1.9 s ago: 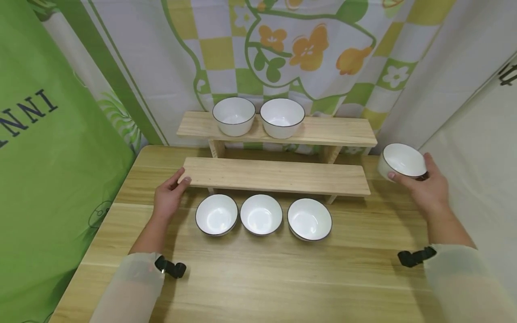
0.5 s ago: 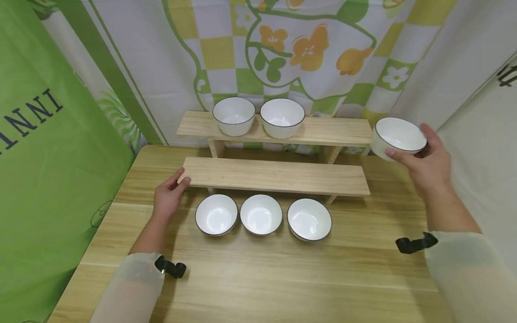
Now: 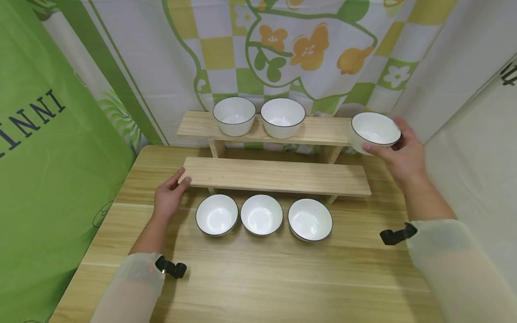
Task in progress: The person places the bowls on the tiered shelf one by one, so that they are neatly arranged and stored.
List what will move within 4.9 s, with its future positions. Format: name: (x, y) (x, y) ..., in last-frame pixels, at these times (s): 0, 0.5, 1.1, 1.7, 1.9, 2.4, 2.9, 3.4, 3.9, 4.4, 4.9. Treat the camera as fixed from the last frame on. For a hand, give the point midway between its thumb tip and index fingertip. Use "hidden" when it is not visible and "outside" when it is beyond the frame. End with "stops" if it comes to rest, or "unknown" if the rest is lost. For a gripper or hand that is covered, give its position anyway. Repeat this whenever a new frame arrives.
white bowl with dark rim: (374, 134) (355, 128) (342, 123) (331, 119) stops
right hand: (382, 132) (363, 127) (349, 123) (337, 118) (338, 117) (335, 119) (350, 121) (360, 133) (349, 159) (334, 187) (325, 210)

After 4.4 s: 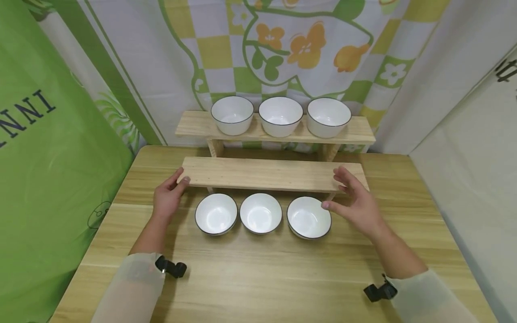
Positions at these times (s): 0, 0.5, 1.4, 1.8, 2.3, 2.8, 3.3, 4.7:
white bowl with dark rim: (309, 218) (309, 218) (309, 218) (310, 217) (311, 215) (317, 207) (323, 192) (326, 169)
right hand: (332, 185) (323, 208) (314, 218) unknown

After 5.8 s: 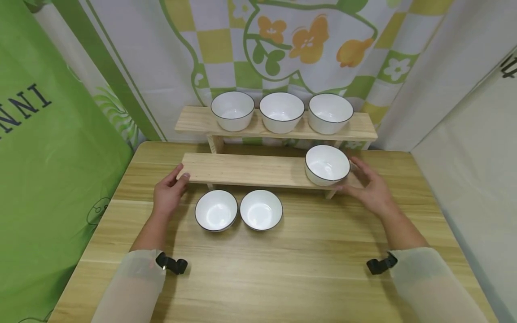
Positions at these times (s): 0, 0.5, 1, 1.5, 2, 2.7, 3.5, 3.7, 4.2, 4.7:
white bowl with dark rim: (217, 211) (217, 211) (217, 211) (217, 211) (217, 211) (216, 210) (213, 204) (215, 201) (222, 189) (234, 179)
left hand: (190, 169) (190, 169) (189, 169) (187, 185) (208, 203) (219, 211) (216, 205) (218, 201) (225, 189) (237, 179)

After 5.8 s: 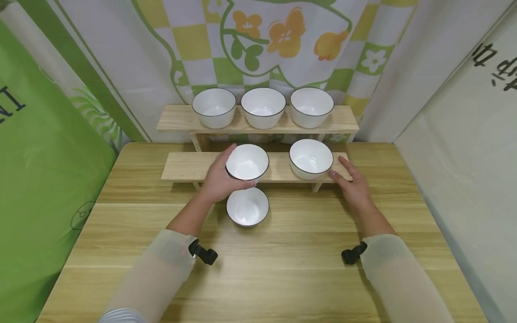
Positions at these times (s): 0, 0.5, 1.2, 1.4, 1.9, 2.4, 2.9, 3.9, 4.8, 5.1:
white bowl with dark rim: (247, 164) (259, 161) stops
left hand: (249, 163) (260, 160) (263, 156) (261, 156) (251, 161) (244, 172) (239, 188) (247, 204) stops

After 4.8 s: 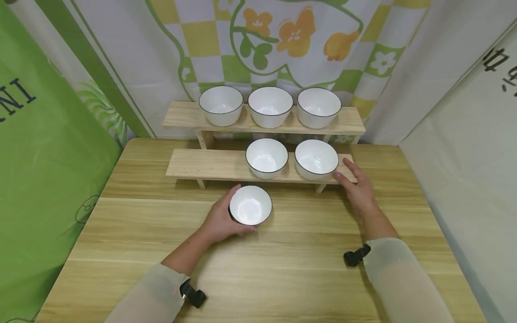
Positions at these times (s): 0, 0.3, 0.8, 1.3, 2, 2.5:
white bowl with dark rim: (250, 205) (247, 203) (241, 200) (226, 187) (219, 166) (223, 160)
left hand: (251, 205) (249, 204) (242, 200) (227, 187) (221, 165) (224, 159)

